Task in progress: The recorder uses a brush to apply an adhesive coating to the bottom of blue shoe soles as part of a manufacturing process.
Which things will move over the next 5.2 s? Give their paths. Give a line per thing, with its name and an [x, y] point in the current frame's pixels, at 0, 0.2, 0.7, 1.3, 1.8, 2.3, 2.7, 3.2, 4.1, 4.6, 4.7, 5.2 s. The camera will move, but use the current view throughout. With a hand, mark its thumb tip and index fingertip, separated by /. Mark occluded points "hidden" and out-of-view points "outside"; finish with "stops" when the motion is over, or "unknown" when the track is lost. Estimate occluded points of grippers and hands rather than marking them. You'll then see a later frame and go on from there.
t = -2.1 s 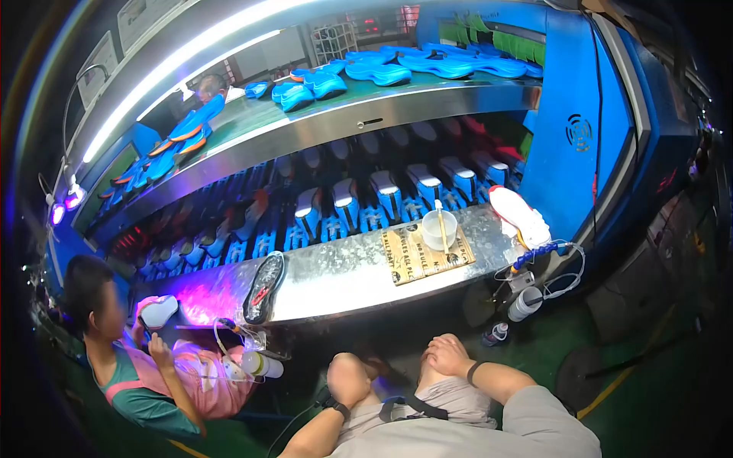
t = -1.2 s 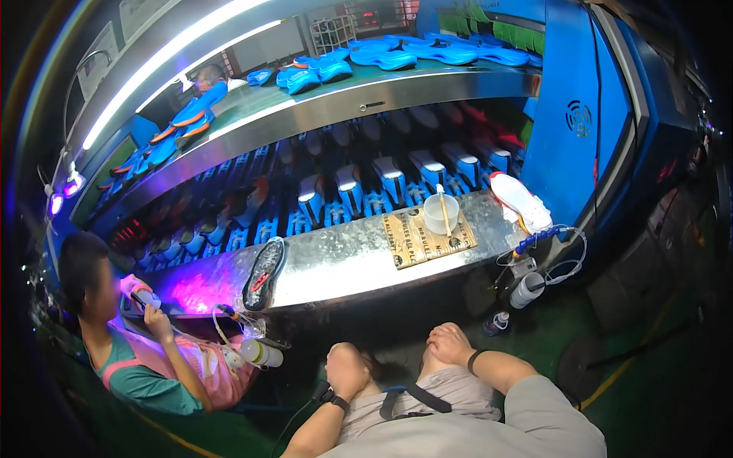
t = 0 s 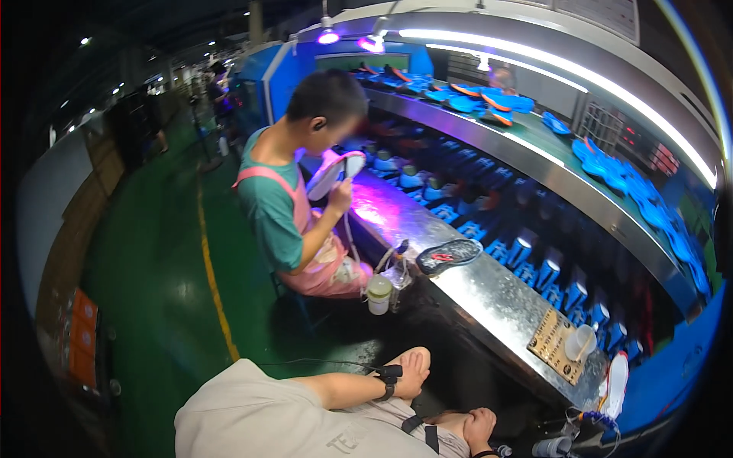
wooden-handled glue brush: [585, 342] [585, 342] [585, 342] [585, 342] [585, 342] [585, 342] [585, 342] [585, 342] [609, 363] [617, 371] [614, 350] [616, 334]
left hand: [418, 389]/[426, 373] [418, 392]/[424, 371] [417, 396]/[421, 378] [419, 394]/[419, 383] [418, 389]/[424, 375] [413, 394]/[419, 381] [409, 392]/[418, 374] [407, 394]/[418, 375] [489, 99]/[485, 92] [495, 97]/[500, 105] [496, 95]/[503, 106] [531, 154]/[556, 187]
right hand: [470, 417]/[470, 415] [470, 415]/[471, 413] [470, 418]/[471, 415] [469, 417]/[470, 413] [471, 413]/[470, 411] [469, 414]/[472, 408] [506, 411]/[509, 404] [566, 358]/[579, 335] [624, 357]/[619, 354] [623, 356]/[618, 354] [624, 338]/[617, 336] [620, 318]/[613, 320]

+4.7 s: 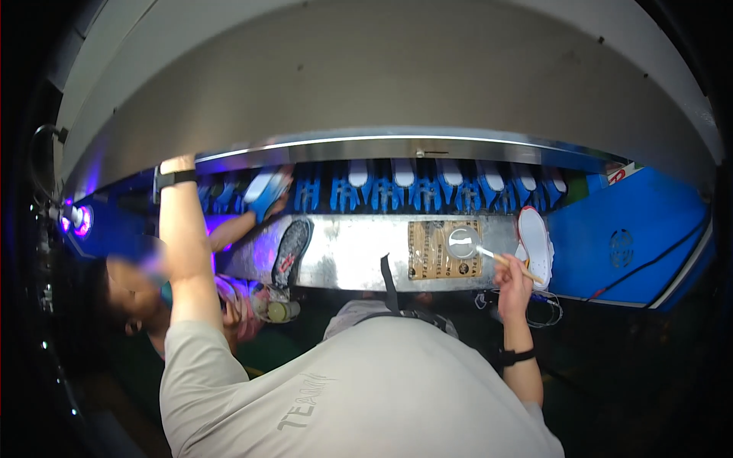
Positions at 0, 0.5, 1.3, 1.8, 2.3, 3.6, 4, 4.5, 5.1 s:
wooden-handled glue brush: [510, 266] [507, 248] [480, 241] [488, 238] [442, 217] [448, 296] [450, 287] [461, 277] [478, 276]
blue shoe sole with orange trim: hidden [335, 146] [341, 210] [352, 229] [371, 235] [341, 237] [332, 237] [304, 246] [252, 115]
left hand: [196, 104]/[216, 97] [272, 175]/[333, 167] [352, 267]/[358, 215] [354, 270]/[356, 232] [369, 281]/[375, 238] [342, 292]/[351, 241] [329, 290]/[344, 241] [273, 261]/[323, 251] [209, 114]/[278, 92]
right hand: [515, 261]/[506, 256] [502, 241]/[495, 242] [474, 240]/[474, 240] [475, 234]/[470, 233] [432, 216]/[421, 208] [432, 294]/[424, 291] [441, 282]/[431, 278] [465, 275]/[450, 269] [478, 273]/[467, 267]

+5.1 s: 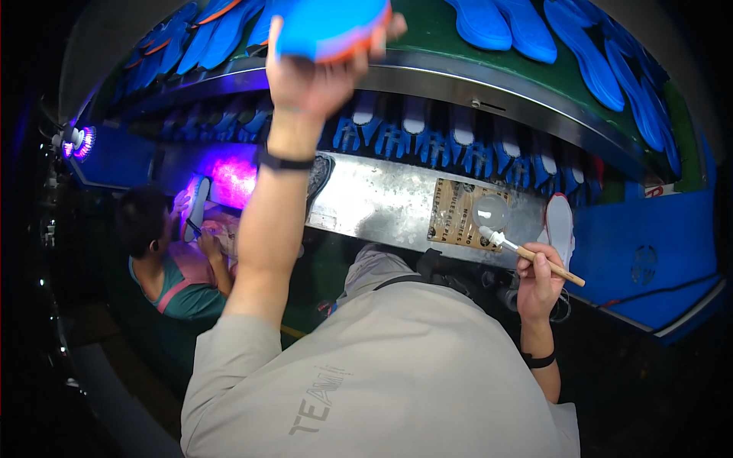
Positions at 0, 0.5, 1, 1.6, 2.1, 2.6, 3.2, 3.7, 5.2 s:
wooden-handled glue brush: [533, 256] [534, 249] [519, 218] [519, 221] [517, 221] [520, 222] [507, 219] [513, 220] [477, 247]
blue shoe sole with orange trim: [260, 29] [275, 21] [314, 125] [394, 253] [351, 166] [378, 224] [382, 239] [391, 215] [393, 213]
left hand: [273, 13]/[373, 4] [255, 45]/[237, 56] [209, 101]/[209, 84] [339, 196]/[369, 160] [346, 180]/[349, 151] [334, 241]/[364, 218] [359, 233]/[397, 240] [379, 247]/[388, 202] [369, 254]/[387, 194]
right hand: [539, 255]/[528, 246] [526, 241]/[519, 236] [510, 215]/[510, 215] [510, 218]/[509, 217] [509, 218]/[507, 218] [511, 219]/[509, 219] [502, 217]/[503, 216] [505, 217]/[504, 214] [466, 244]/[460, 236]

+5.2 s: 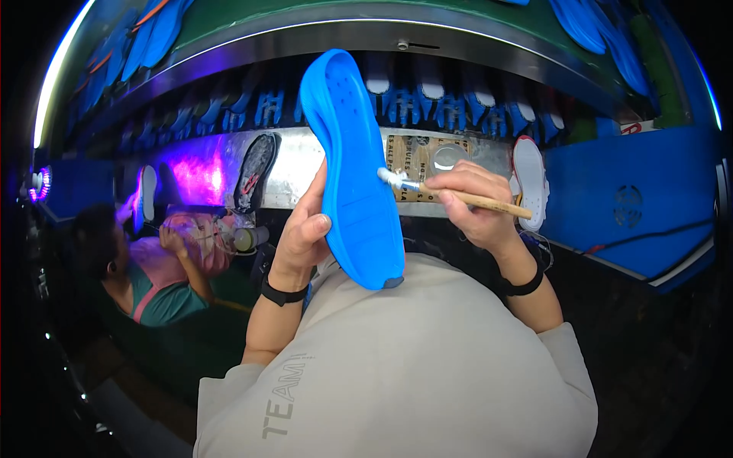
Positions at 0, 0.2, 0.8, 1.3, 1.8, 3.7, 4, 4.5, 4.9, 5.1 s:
wooden-handled glue brush: [456, 196] [453, 217] [440, 222] [429, 240] [467, 207] [506, 226] [512, 209] [459, 166] [488, 174] [481, 176]
blue shoe sole with orange trim: [355, 172] [339, 167] [314, 167] [291, 165] [256, 171] hidden hidden hidden hidden hidden
blue shoe sole with orange trim: [164, 32] [164, 32] [164, 32] [164, 32] [164, 32] [175, 28] outside [272, 8] [296, 49] [302, 48]
left hand: [330, 219]/[346, 151] [317, 219]/[331, 145] [302, 232]/[307, 146] [286, 242]/[285, 149] [237, 188]/[284, 158] outside [237, 4]/outside [236, 51]/[250, 56] [238, 86]/[306, 60] [238, 89]/[311, 57]
right hand: [442, 194]/[434, 185] [440, 216]/[431, 210] [426, 223]/[416, 214] [420, 238]/[409, 228] [480, 207]/[459, 196] [496, 218]/[488, 209] [499, 200]/[495, 195] [457, 164]/[456, 165] [477, 169]/[474, 167] [473, 171]/[471, 171]

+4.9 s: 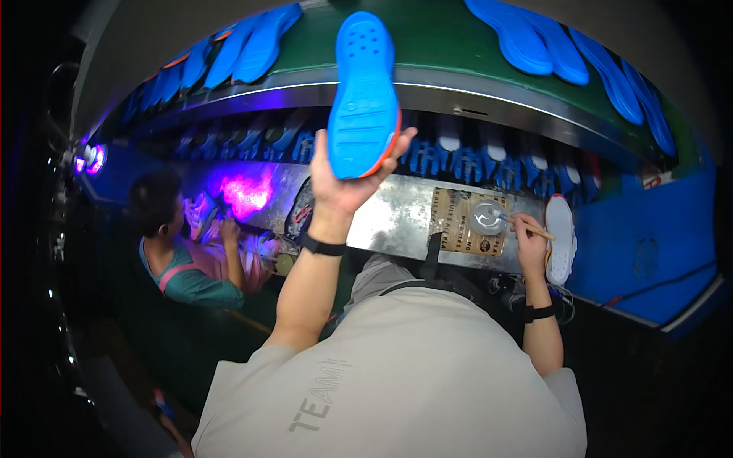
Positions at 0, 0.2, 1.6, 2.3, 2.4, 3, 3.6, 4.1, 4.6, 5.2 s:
wooden-handled glue brush: [526, 226] [519, 227] [492, 227] [494, 259] [505, 249] [511, 236] [510, 233] [493, 214] [502, 220] [469, 196]
blue shoe sole with orange trim: [364, 97] [368, 98] [410, 185] [389, 167] [383, 164] [292, 41] hidden hidden hidden hidden
blue shoe sole with orange trim: [265, 45] [265, 45] [265, 45] [265, 45] [265, 45] [266, 51] [267, 57] [324, 208] [381, 229] [384, 226]
left hand: [319, 125]/[381, 112] [325, 129]/[387, 111] [405, 257]/[419, 194] [391, 249]/[405, 186] [384, 246]/[402, 185] [240, 47]/[326, 28] [245, 82]/[237, 89] [234, 148]/[253, 133] [365, 257]/[391, 218] [363, 254]/[390, 214]
right hand: [516, 221]/[514, 219] [512, 222]/[510, 222] [485, 224]/[479, 216] [485, 255]/[475, 247] [498, 247]/[488, 238] [515, 233]/[506, 227] [498, 225]/[493, 222] [487, 213]/[488, 215] [495, 217]/[493, 215] [457, 197]/[450, 188]

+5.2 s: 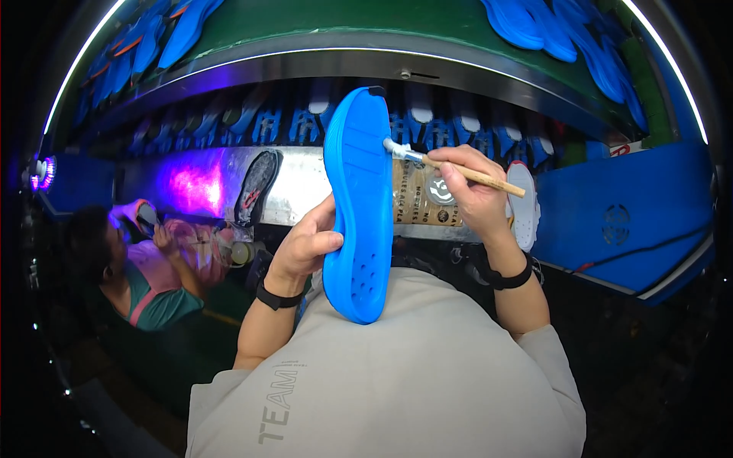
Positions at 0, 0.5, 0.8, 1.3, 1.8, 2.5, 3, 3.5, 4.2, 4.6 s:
wooden-handled glue brush: [455, 168] [465, 156] [445, 204] [450, 236] [519, 221] [490, 199] [460, 184] [486, 185] [456, 192] [468, 174]
blue shoe sole with orange trim: [359, 204] [361, 205] [341, 198] [332, 194] hidden hidden hidden hidden hidden hidden
blue shoe sole with orange trim: [187, 33] [187, 33] [187, 33] [187, 33] [187, 33] [181, 74] [306, 228] [344, 198] [356, 206] [361, 212]
left hand: [341, 237]/[364, 190] [337, 234]/[367, 193] [325, 228]/[350, 183] [320, 220]/[342, 173] outside [122, 129]/[121, 120] [233, 158]/[262, 133] [328, 228]/[342, 179] [334, 235]/[360, 186] [336, 236]/[367, 190]
right hand: [442, 168]/[434, 160] [452, 153]/[443, 145] [430, 203]/[422, 197] [442, 236]/[431, 228] [532, 226]/[519, 211] [473, 191]/[470, 187] [454, 183]/[455, 184] [467, 179]/[464, 175] [443, 187]/[435, 182] [455, 171]/[447, 164]

